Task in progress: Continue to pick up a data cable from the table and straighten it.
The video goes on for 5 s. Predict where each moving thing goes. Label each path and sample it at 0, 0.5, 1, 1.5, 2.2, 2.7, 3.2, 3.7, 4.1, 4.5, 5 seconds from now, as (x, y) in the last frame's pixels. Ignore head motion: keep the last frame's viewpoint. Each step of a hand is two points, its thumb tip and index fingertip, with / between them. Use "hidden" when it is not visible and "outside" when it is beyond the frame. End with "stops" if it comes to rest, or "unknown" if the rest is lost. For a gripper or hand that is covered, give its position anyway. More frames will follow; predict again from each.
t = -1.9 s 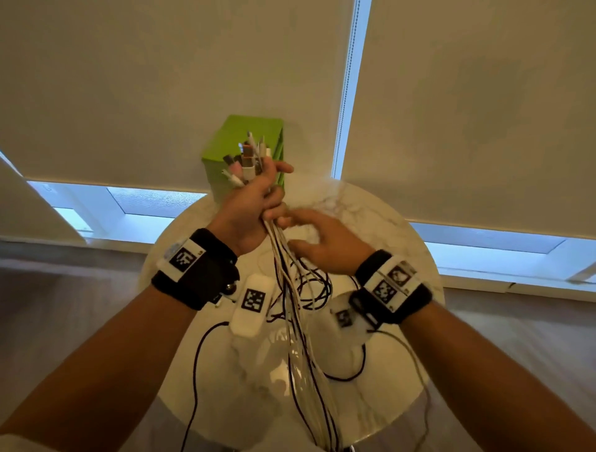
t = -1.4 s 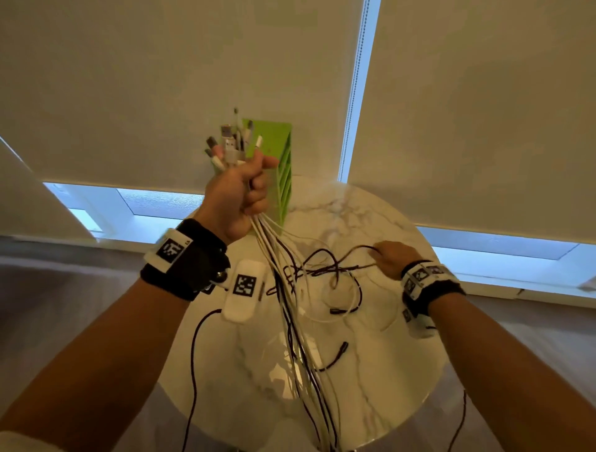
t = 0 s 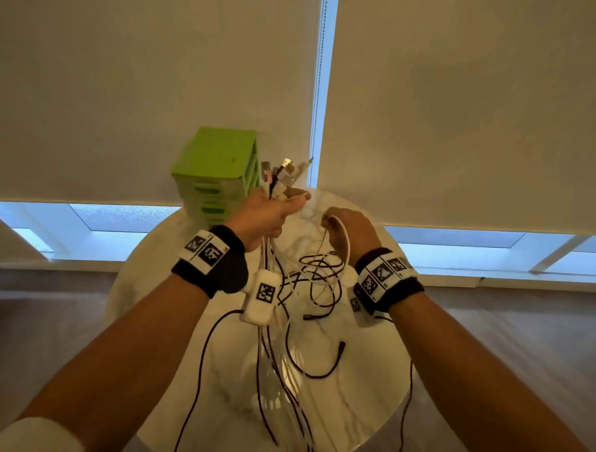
bundle of white and black data cables: (268, 253) (282, 273) (261, 268) (235, 266) (254, 276) (240, 288) (277, 277) (297, 275) (277, 277) (282, 280) (249, 266)
black data cable: (319, 275) (319, 275) (306, 252) (301, 256) (291, 259) (291, 259) (291, 259) (291, 259) (291, 259) (291, 259) (303, 266)
white data cable: (343, 238) (374, 151) (317, 234) (250, 170) (295, 236) (362, 162) (364, 189) (369, 186) (387, 196) (400, 193) (265, 206)
left hand: (302, 198)/(307, 196) (321, 230)/(323, 229) (269, 201)/(281, 209) (218, 191)/(230, 195) (299, 215)/(289, 216) (260, 246)/(252, 244) (308, 231)/(312, 227) (296, 205)/(299, 221) (280, 211)/(279, 208) (308, 223)/(314, 232) (229, 188)/(236, 191)
right hand: (325, 222)/(323, 225) (357, 115)/(356, 101) (323, 227)/(320, 246) (383, 239)/(394, 240) (285, 196)/(276, 208) (399, 119)/(388, 126) (306, 171)/(300, 182) (322, 158)/(312, 169) (349, 168)/(340, 176) (331, 173)/(321, 168) (334, 272)/(344, 280)

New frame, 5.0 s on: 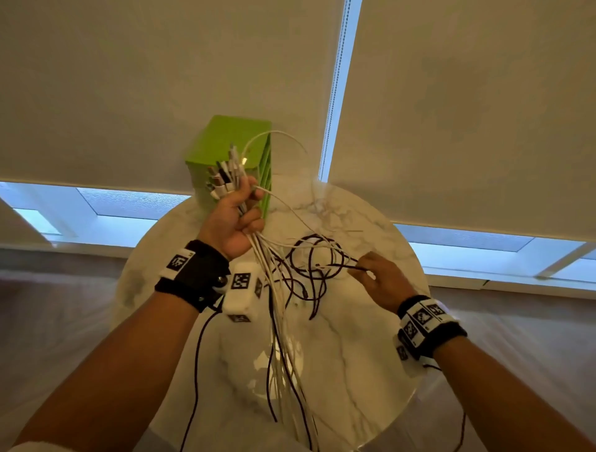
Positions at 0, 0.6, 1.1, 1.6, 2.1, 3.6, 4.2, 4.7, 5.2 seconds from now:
bundle of white and black data cables: (265, 261) (250, 236) (241, 219) (242, 239) (259, 270) (223, 274) (300, 290) (286, 266) (289, 235)
black data cable: (317, 263) (349, 262) (337, 265) (298, 306) (326, 269) (345, 329) stops
white data cable: (284, 200) (287, 190) (286, 176) (295, 190) (307, 205) (423, 218) (437, 88) (421, 210) (354, 259)
left hand: (247, 180)/(256, 183) (213, 151)/(222, 156) (214, 126)/(221, 132) (230, 148)/(241, 150) (300, 207)/(282, 194) (246, 233)/(236, 217) (339, 251)/(341, 245) (325, 217)/(313, 219) (327, 168)/(336, 180)
right hand: (348, 270)/(357, 278) (410, 280)/(404, 276) (415, 293)/(415, 288) (296, 279)/(297, 286) (334, 211)/(328, 220) (457, 162)/(441, 165) (543, 50)/(521, 51) (450, 146)/(438, 147) (403, 227)/(400, 222)

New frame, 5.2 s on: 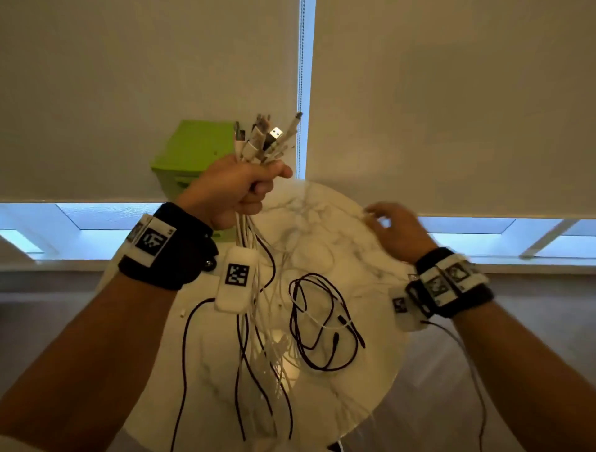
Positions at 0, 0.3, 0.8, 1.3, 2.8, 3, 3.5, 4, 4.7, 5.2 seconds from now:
bundle of white and black data cables: (246, 233) (238, 240) (206, 250) (215, 235) (433, 278) (488, 295) (475, 286) (500, 313) (504, 313) (465, 271)
black data cable: (323, 322) (318, 337) (311, 234) (343, 292) stops
white data cable: (312, 252) (292, 261) (255, 253) (291, 234) (531, 309) (519, 284) (526, 323) (526, 345) (551, 330) (498, 308)
left hand: (278, 164)/(288, 175) (277, 173)/(292, 181) (235, 175)/(253, 185) (231, 140)/(251, 139) (471, 182)/(480, 209) (521, 199)/(534, 233) (570, 212)/(587, 221) (549, 243)/(555, 260) (550, 259)/(566, 276) (533, 197)/(528, 221)
right hand: (366, 217)/(365, 212) (298, 292)/(310, 293) (336, 223)/(342, 218) (327, 255)/(335, 263) (523, 343)/(520, 328) (509, 297)/(517, 259) (489, 381)/(492, 365) outside/(594, 272) (583, 242)/outside (547, 351)/(548, 355)

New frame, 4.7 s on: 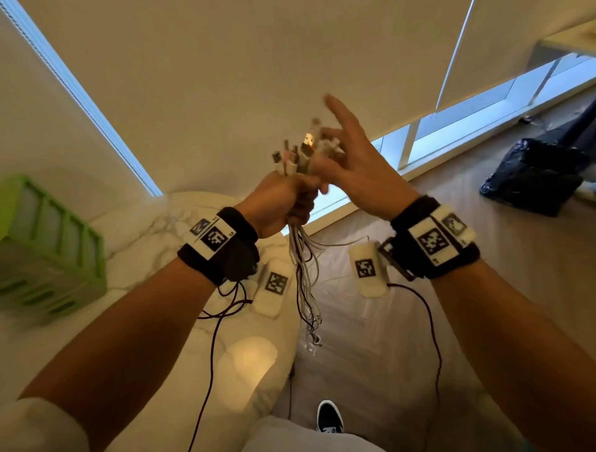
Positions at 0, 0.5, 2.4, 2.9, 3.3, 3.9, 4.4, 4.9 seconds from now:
bundle of white and black data cables: (299, 247) (251, 229) hidden (108, 311) (165, 301) (23, 289) outside outside
white data cable: (335, 242) (354, 230) hidden (119, 140) (138, 63) (145, 204) (149, 279) (98, 153)
left hand: (317, 182)/(317, 194) (267, 137)/(276, 159) unknown
right hand: (309, 161)/(321, 105) (394, 246)/(401, 247) (203, 267)/(184, 230) (127, 182)/(127, 196) (103, 69)/(98, 102) (147, 250)/(151, 195) (122, 293)/(95, 254) (106, 167)/(90, 146)

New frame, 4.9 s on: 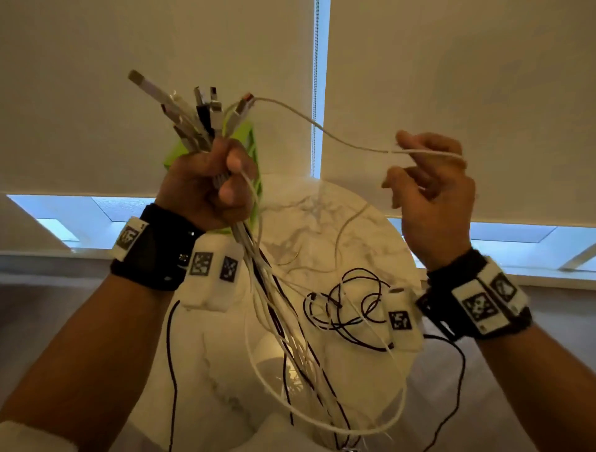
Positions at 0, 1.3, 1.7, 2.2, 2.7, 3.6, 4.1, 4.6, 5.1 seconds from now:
bundle of white and black data cables: (253, 253) (266, 241) (311, 252) (461, 299) (498, 293) (457, 309) (383, 344) (316, 335) (298, 325)
white data cable: (391, 152) (424, 81) (434, 250) (527, 378) (566, 335) hidden hidden hidden hidden
left hand: (252, 148)/(268, 159) (300, 185)/(305, 179) (350, 185)/(360, 186) (532, 226)/(534, 248) (534, 193)/(539, 224) (471, 241)/(457, 273) (393, 293)/(398, 306) (327, 298)/(319, 295) (311, 299)/(314, 268)
right hand: (390, 166)/(388, 143) (355, 94)/(346, 111) (500, 262)/(503, 255) (516, 292)/(510, 262) (498, 351)/(499, 344) (476, 335)/(470, 303) (381, 227)/(362, 243) (309, 237)/(296, 251) (288, 275)/(294, 271)

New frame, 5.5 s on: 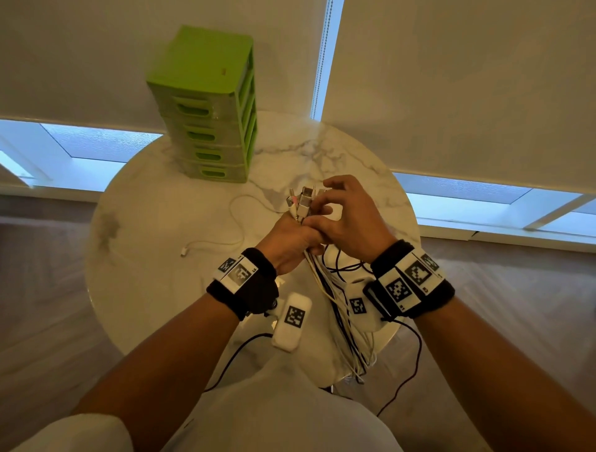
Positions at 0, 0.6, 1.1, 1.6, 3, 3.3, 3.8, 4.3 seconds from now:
bundle of white and black data cables: (319, 270) (321, 271) (320, 269) (295, 264) (270, 279) (265, 275) (262, 274) (277, 263)
black data cable: (345, 268) (345, 268) (345, 268) (345, 268) (355, 226) (360, 219) stops
thin white data cable: hidden hidden hidden hidden (273, 184) (273, 184) (265, 199) (256, 199)
left hand: (330, 243)/(333, 211) (337, 222)/(329, 223) (330, 224)/(319, 220) (306, 216)/(311, 221) (257, 229)/(264, 227) (249, 225)/(260, 228) (242, 218)/(256, 230) (271, 204)/(282, 203)
right hand: (305, 219)/(312, 211) (322, 196)/(326, 200) (295, 176)/(285, 188) (262, 172)/(266, 196) (326, 225)/(329, 221) (294, 243)/(286, 232) (296, 217)/(284, 221) (267, 217)/(275, 234)

